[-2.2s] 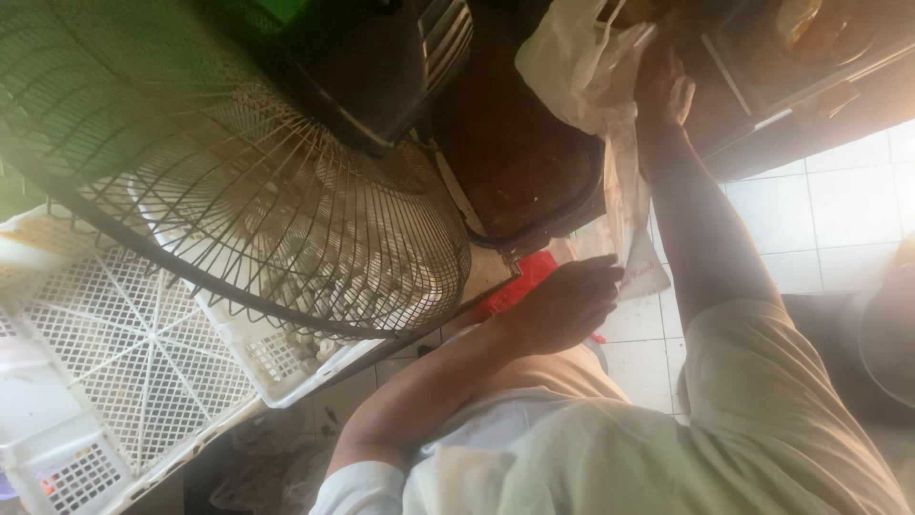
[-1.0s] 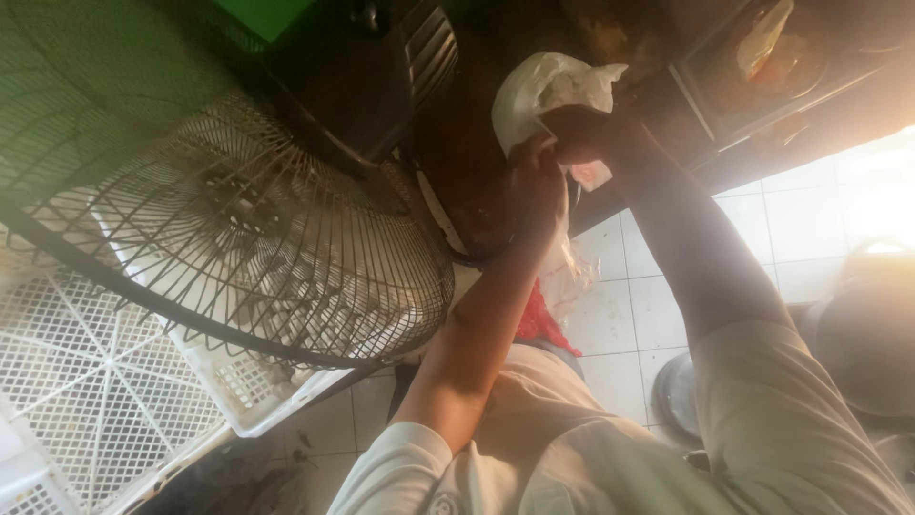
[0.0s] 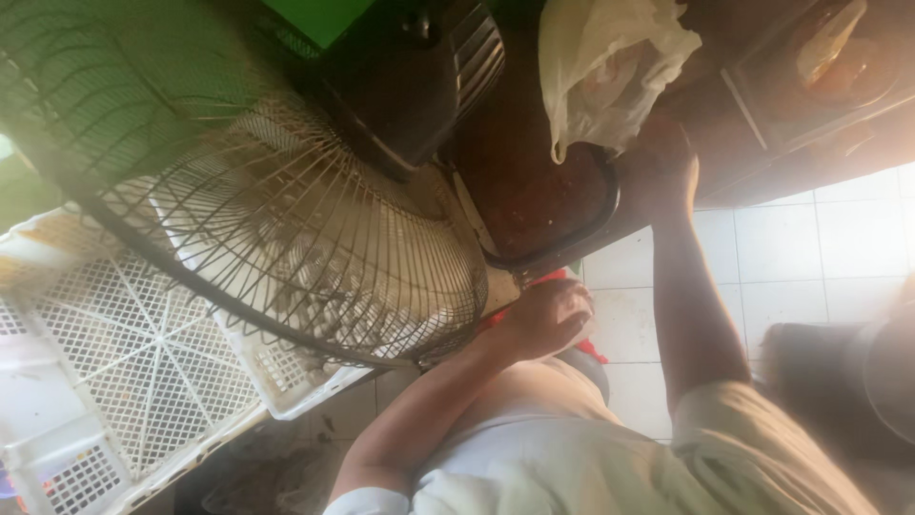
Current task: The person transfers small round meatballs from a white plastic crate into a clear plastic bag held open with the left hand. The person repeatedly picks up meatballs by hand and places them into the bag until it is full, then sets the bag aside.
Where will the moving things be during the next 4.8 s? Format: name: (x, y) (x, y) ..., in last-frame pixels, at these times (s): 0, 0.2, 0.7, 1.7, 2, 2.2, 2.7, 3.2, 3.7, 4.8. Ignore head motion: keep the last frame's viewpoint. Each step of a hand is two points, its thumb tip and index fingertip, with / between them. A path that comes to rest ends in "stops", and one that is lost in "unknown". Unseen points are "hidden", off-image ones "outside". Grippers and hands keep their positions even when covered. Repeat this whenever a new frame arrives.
clear plastic bag with red print: (538, 312) (527, 324) (431, 411) (353, 442) (279, 438) (288, 451) (225, 476) (251, 384) (263, 338) (258, 363)
left hand: (585, 311)/(585, 295) (574, 356)/(583, 343) (380, 437)/(382, 431) (297, 452)/(314, 430) (239, 434)/(266, 403) (238, 450)/(268, 414) (176, 498)/(207, 462) (188, 394)/(209, 380) (206, 350)/(190, 340) (228, 397)/(182, 406)
right hand: (634, 150)/(639, 130) (610, 282)/(603, 253) (495, 390)/(486, 371) (408, 378)/(410, 367) (415, 360)/(403, 326) (358, 391)/(358, 366) (243, 423)/(213, 387) (287, 330)/(279, 322) (325, 302)/(321, 293) (277, 311)/(271, 310)

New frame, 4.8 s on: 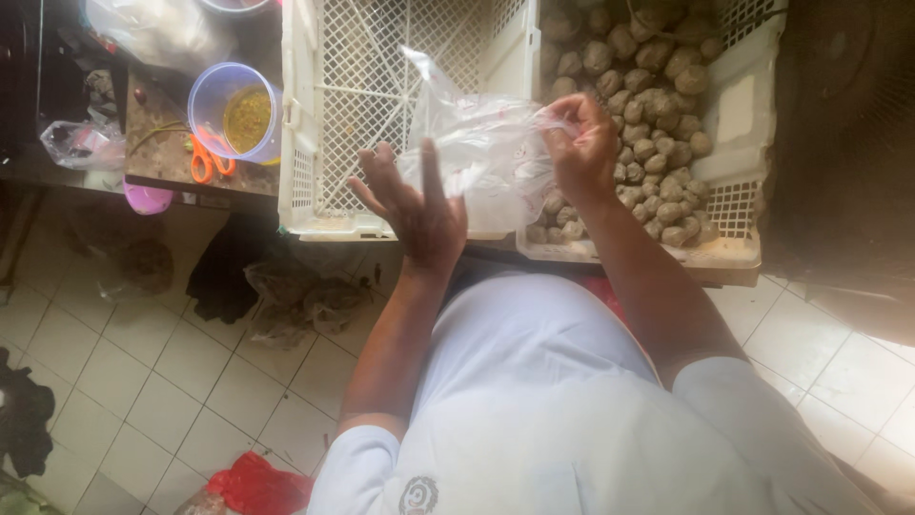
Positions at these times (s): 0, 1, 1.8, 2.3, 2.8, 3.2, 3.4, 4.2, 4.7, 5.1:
clear plastic bag with red print: (479, 154) (427, 123) (425, 117) (423, 112) (413, 119) (428, 118) (428, 123) (419, 124) (410, 124) (407, 125)
small round meatball: hidden hidden (597, 195) (536, 176) hidden hidden hidden hidden hidden hidden
left hand: (445, 168)/(419, 144) (459, 184)/(449, 132) (455, 181)/(444, 137) (464, 183)/(453, 138) (444, 181)/(423, 133) (456, 184)/(438, 137) (452, 185)/(431, 140) (435, 190)/(421, 142) (404, 201)/(397, 154) (371, 163)/(346, 113)
right hand: (547, 117)/(549, 113) (598, 212)/(601, 188) (588, 190)/(585, 187) (528, 165)/(521, 172) (555, 144)/(556, 135) (568, 213)/(552, 183) (557, 175)/(559, 174) (652, 148)/(630, 134) (558, 166)/(552, 162) (453, 156)/(421, 117)

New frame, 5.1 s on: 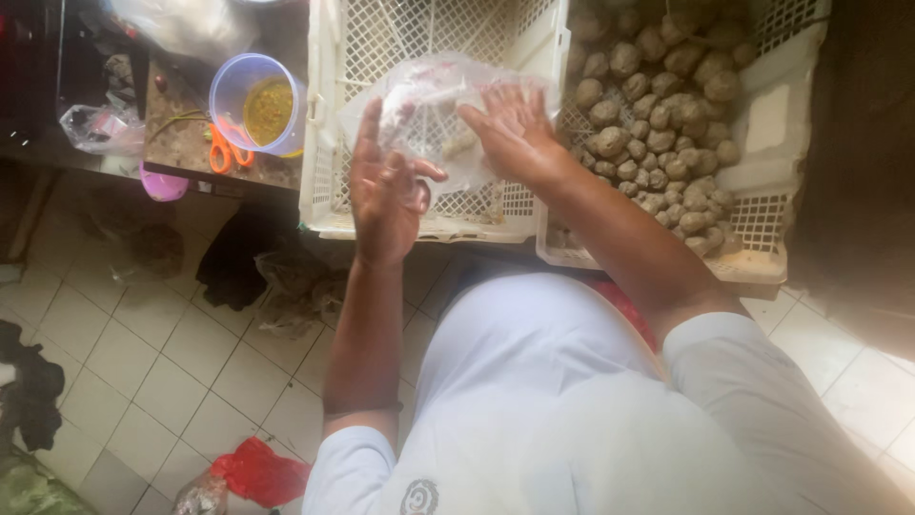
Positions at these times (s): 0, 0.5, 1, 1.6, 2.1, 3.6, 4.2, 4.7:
clear plastic bag with red print: (440, 122) (463, 131) (459, 134) (463, 136) (462, 134) (484, 137) (460, 132) (465, 137)
left hand: (406, 159)/(381, 105) (451, 200)/(428, 133) (450, 209)/(426, 144) (451, 209)/(431, 139) (456, 208)/(437, 142) (473, 207)/(460, 141) (447, 215)/(427, 148) (446, 213)/(422, 149)
right hand: (481, 156)/(453, 113) (564, 149)/(565, 144) (646, 147)/(639, 126) (671, 127)/(675, 105) (563, 186)/(554, 168) (557, 197)/(551, 169) (636, 152)/(630, 129) (641, 137)/(643, 123)

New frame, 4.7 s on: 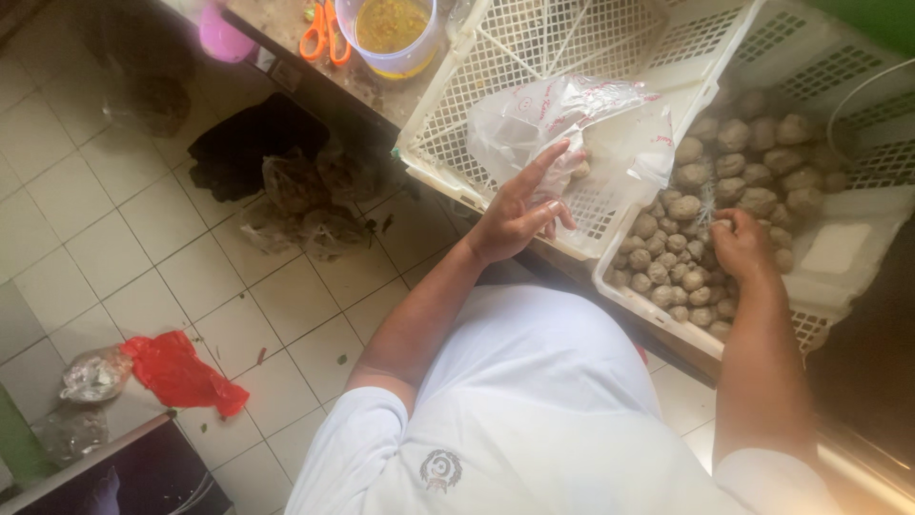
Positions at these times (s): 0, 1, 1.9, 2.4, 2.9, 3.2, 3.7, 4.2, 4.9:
clear plastic bag with red print: (569, 146) (587, 147) (587, 147) (574, 133) (597, 130) (594, 126) (560, 145) stops
small round meatball: hidden (719, 221) (723, 243) (597, 213) hidden hidden hidden hidden hidden
left hand: (552, 210)/(563, 139) (490, 283)/(481, 288) (471, 283)/(450, 271) (519, 185)/(493, 146) (539, 173)/(533, 123) (540, 180)/(542, 160) (515, 175)/(511, 146) (503, 156)/(511, 106) (518, 176)/(527, 102)
right hand: (716, 225)/(721, 213) (707, 223)/(715, 208) (728, 233)/(708, 241) (598, 206)/(582, 197) (603, 153)/(622, 118) (580, 184)/(590, 155) (595, 203)/(596, 183) (586, 205)/(585, 205) (586, 209)/(583, 201)

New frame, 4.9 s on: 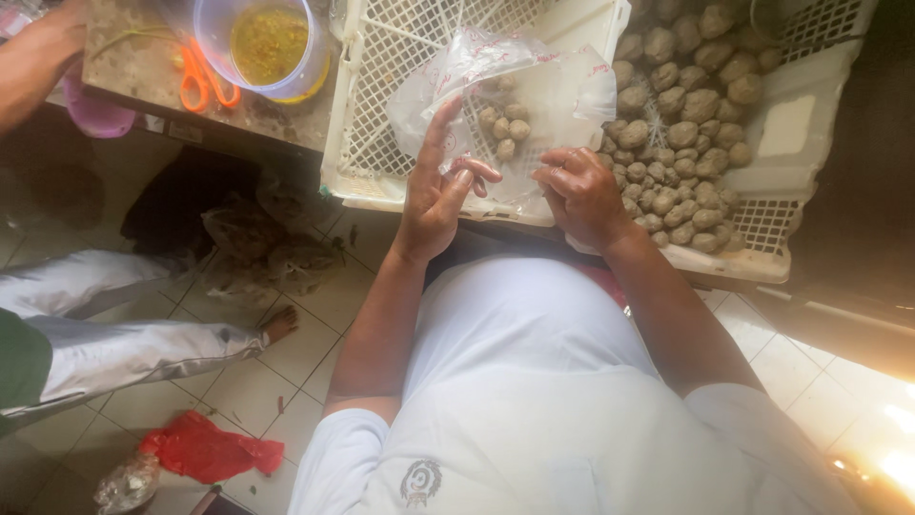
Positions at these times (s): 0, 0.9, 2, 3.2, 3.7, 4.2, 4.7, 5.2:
clear plastic bag with red print: (500, 117) (500, 118) (467, 110) (475, 111) stops
left hand: (466, 179)/(448, 102) (467, 180)/(450, 99) (463, 165)/(442, 102) (448, 165)/(440, 104) stops
right hand: (544, 182)/(539, 177) (543, 182)/(539, 176) (675, 175)/(669, 167) (606, 141)/(601, 142) (569, 205)/(555, 183) (567, 137)/(572, 108) (596, 223)/(578, 204) (599, 114)/(604, 92)

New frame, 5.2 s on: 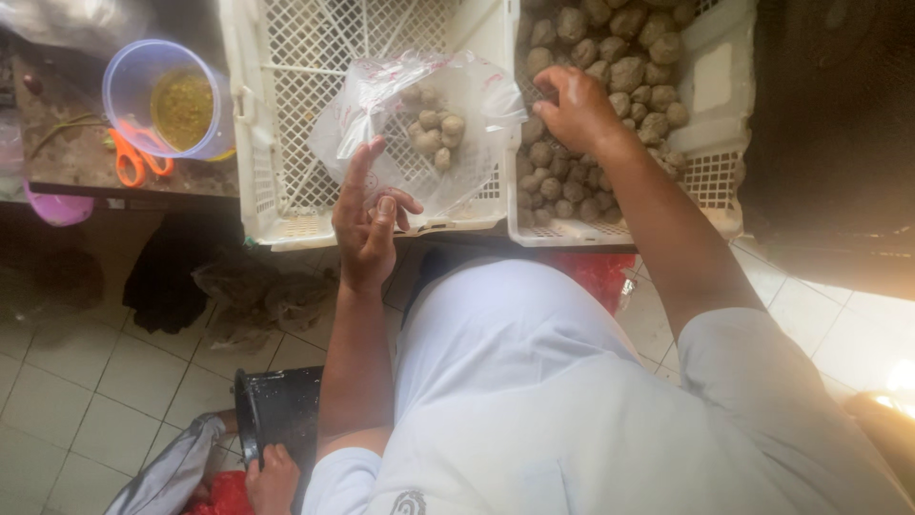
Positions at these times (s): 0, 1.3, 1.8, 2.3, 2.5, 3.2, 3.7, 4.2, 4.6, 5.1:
small round meatball: hidden hidden hidden hidden hidden hidden hidden hidden (586, 134) (605, 92)
left hand: (389, 199)/(364, 144) (394, 201)/(369, 144) (393, 203)/(368, 146) (390, 200)/(363, 144) (392, 203)/(365, 146) (391, 202)/(366, 143) (393, 200)/(368, 143) (393, 200)/(368, 144) (396, 206)/(371, 151) (411, 202)/(388, 143)
right hand: (535, 106)/(536, 82) (567, 124)/(552, 114) (533, 203)/(522, 198) (569, 136)/(555, 114) (566, 125)/(557, 119) (539, 133)/(533, 111) (595, 109)/(595, 92) (597, 118)/(588, 98) (581, 141)/(577, 128) (587, 95)/(588, 73)

